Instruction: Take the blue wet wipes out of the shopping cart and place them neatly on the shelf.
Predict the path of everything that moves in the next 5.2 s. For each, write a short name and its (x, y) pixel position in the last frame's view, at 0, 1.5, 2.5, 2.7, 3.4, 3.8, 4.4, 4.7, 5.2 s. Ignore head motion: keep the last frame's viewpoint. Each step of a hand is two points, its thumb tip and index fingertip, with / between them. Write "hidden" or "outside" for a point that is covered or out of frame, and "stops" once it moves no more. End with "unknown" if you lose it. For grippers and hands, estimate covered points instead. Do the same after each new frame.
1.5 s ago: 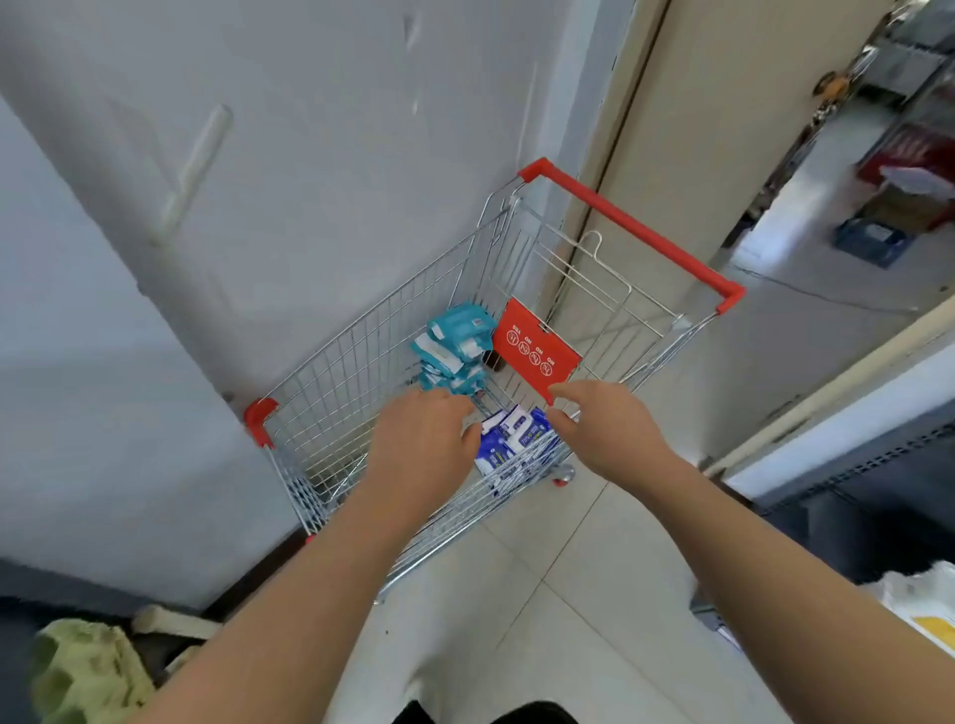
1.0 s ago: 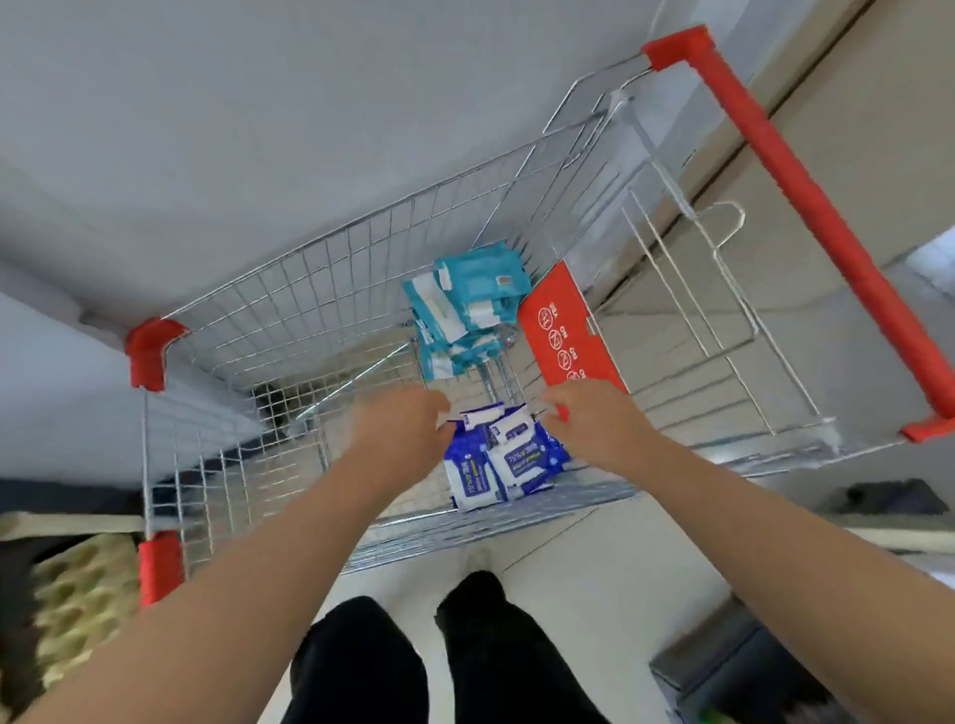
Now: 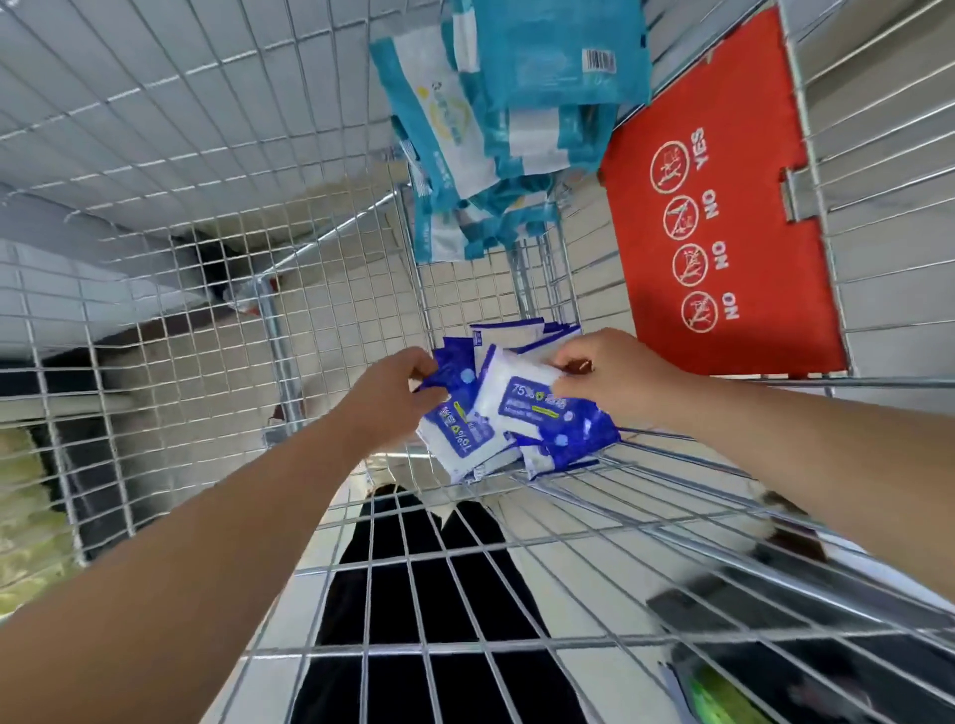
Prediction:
blue and white wet wipe packs: (455, 418) (317, 348) hidden hidden hidden hidden hidden hidden hidden
blue and white wet wipe packs: (540, 406) (486, 335) hidden hidden hidden hidden hidden hidden hidden
left hand: (440, 386)/(435, 380) (289, 342)/(272, 313) unknown
right hand: (556, 384)/(544, 374) (478, 315)/(493, 283) unknown

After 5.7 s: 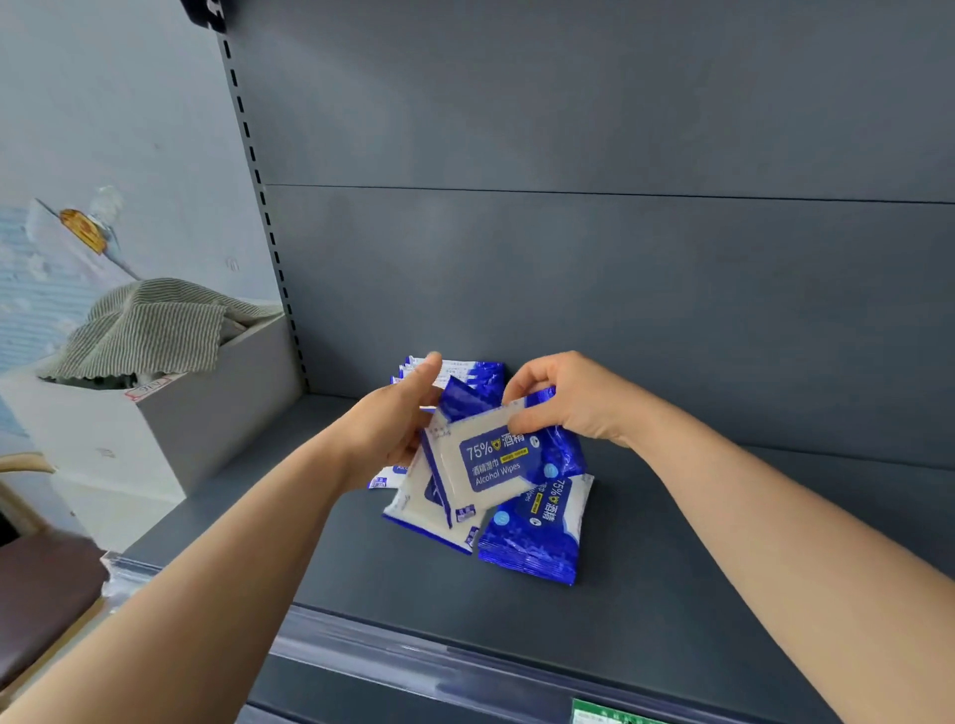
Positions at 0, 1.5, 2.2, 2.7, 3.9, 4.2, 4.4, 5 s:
blue and white wet wipe packs: (485, 455) (401, 435) (253, 390) stops
blue and white wet wipe packs: (537, 525) (560, 448) (459, 433) (454, 444) (408, 463) (411, 463) (419, 453) (403, 472)
left hand: (446, 365)/(467, 407) (412, 454)/(381, 412) (418, 417)/(418, 420) (386, 433)/(382, 419) (389, 468)/(384, 432) (391, 458)/(384, 419) (398, 458)/(387, 409) (397, 463)/(402, 416)
right hand: (507, 429)/(507, 406) (580, 454)/(576, 394) (473, 429)/(492, 348) (493, 448)/(496, 425) (438, 478)/(455, 437) (427, 476)/(473, 440) (435, 465)/(500, 409) (422, 485)/(481, 404)

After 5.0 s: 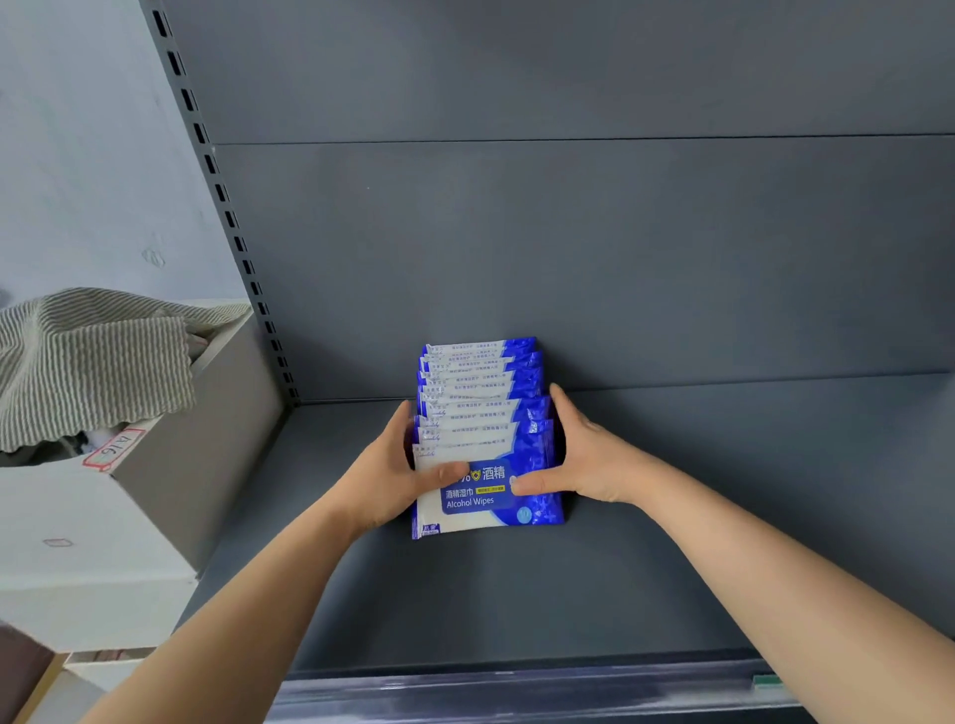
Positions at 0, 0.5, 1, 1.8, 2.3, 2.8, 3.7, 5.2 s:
left hand: (472, 474)/(452, 418) (479, 519)/(455, 432) (473, 509)/(442, 427) (758, 537)/(745, 509) outside outside outside outside
right hand: (509, 493)/(529, 388) (511, 504)/(519, 404) (520, 493)/(536, 393) (845, 533)/(837, 478) outside outside outside outside

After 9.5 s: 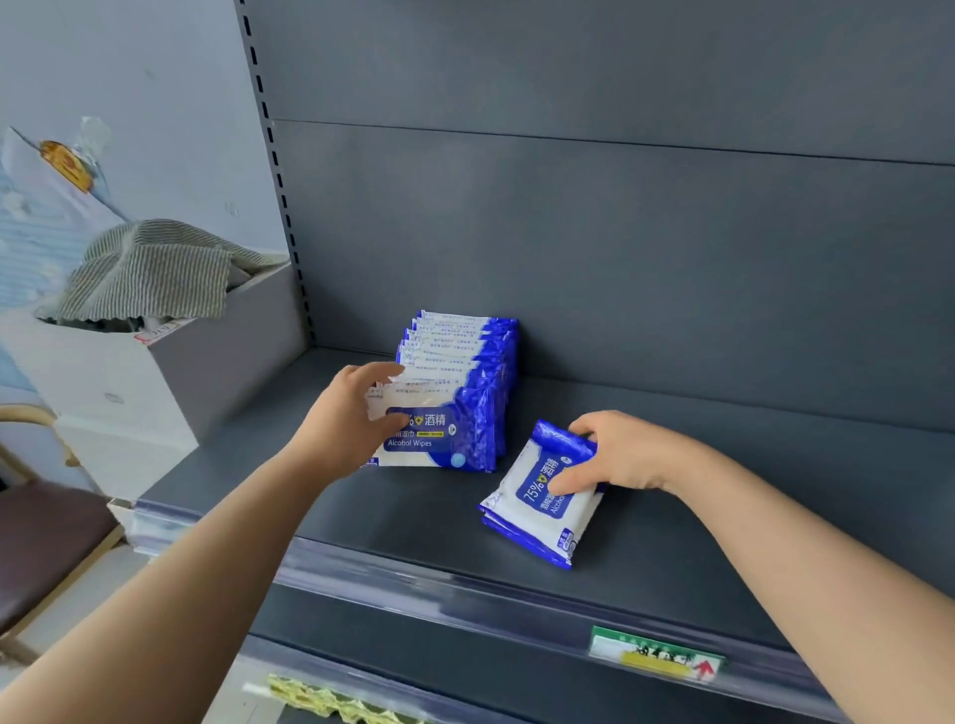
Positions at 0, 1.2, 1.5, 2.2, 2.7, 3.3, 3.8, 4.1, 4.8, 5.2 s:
blue and white wet wipe packs: (546, 491) (448, 475) (413, 480) (422, 479) (417, 486) (433, 496) (433, 496) hidden hidden hidden
left hand: (405, 415)/(401, 367) (377, 430)/(355, 422) (388, 470)/(357, 431) (382, 469)/(374, 391) (382, 468)/(363, 407) (400, 456)/(407, 412) (899, 675)/(887, 645) outside outside outside
right hand: (547, 493)/(562, 461) (482, 486)/(492, 452) (418, 496)/(472, 470) (428, 483)/(464, 393) (433, 489)/(465, 429) (494, 483)/(523, 443) outside outside outside outside

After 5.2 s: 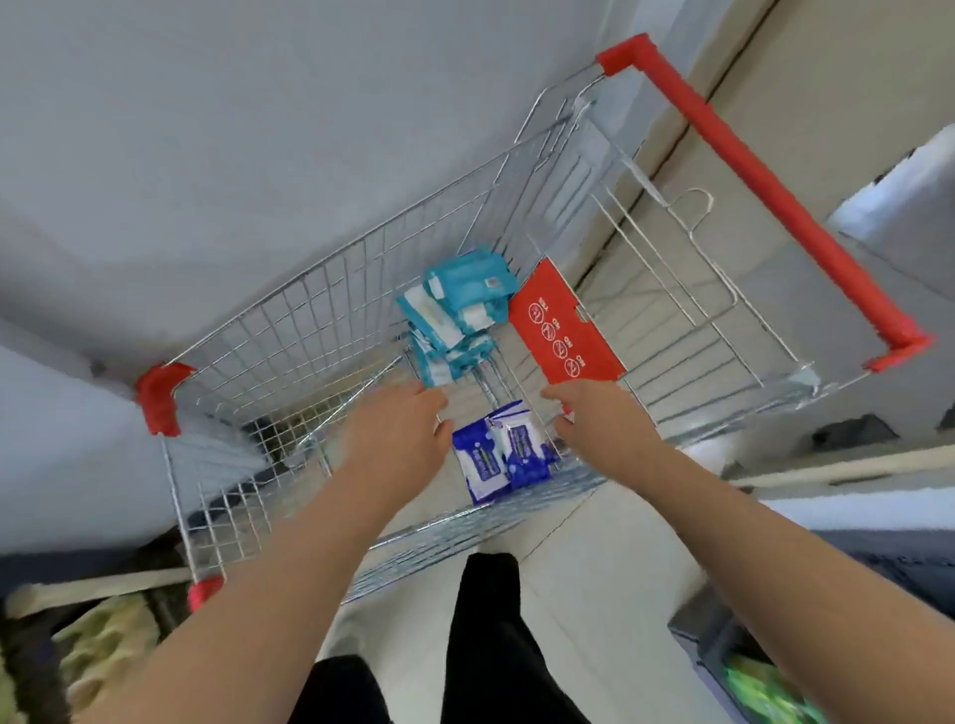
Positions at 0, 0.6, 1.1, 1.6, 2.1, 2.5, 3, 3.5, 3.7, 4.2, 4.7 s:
blue and white wet wipe packs: (480, 460) (480, 460) (469, 472) (481, 465) (465, 456) (446, 457) (450, 470) (364, 405) (263, 461) hidden hidden
blue and white wet wipe packs: (521, 443) (522, 444) (522, 447) (523, 452) (520, 438) (502, 424) (495, 419) (439, 331) (360, 307) hidden hidden
left hand: (453, 411)/(446, 397) (462, 435)/(450, 418) (449, 463)/(445, 462) (471, 456)/(465, 453) (452, 449)/(440, 435) (434, 451)/(429, 445) (437, 459)/(436, 457) (355, 406)/(336, 387) (247, 476)/(111, 432) unknown
right hand: (559, 412)/(542, 389) (523, 429)/(513, 406) (529, 435)/(527, 429) (527, 434)/(522, 428) (523, 420)/(519, 415) (508, 411)/(506, 404) (506, 405)/(505, 398) (457, 323)/(461, 313) (384, 293)/(386, 275) unknown

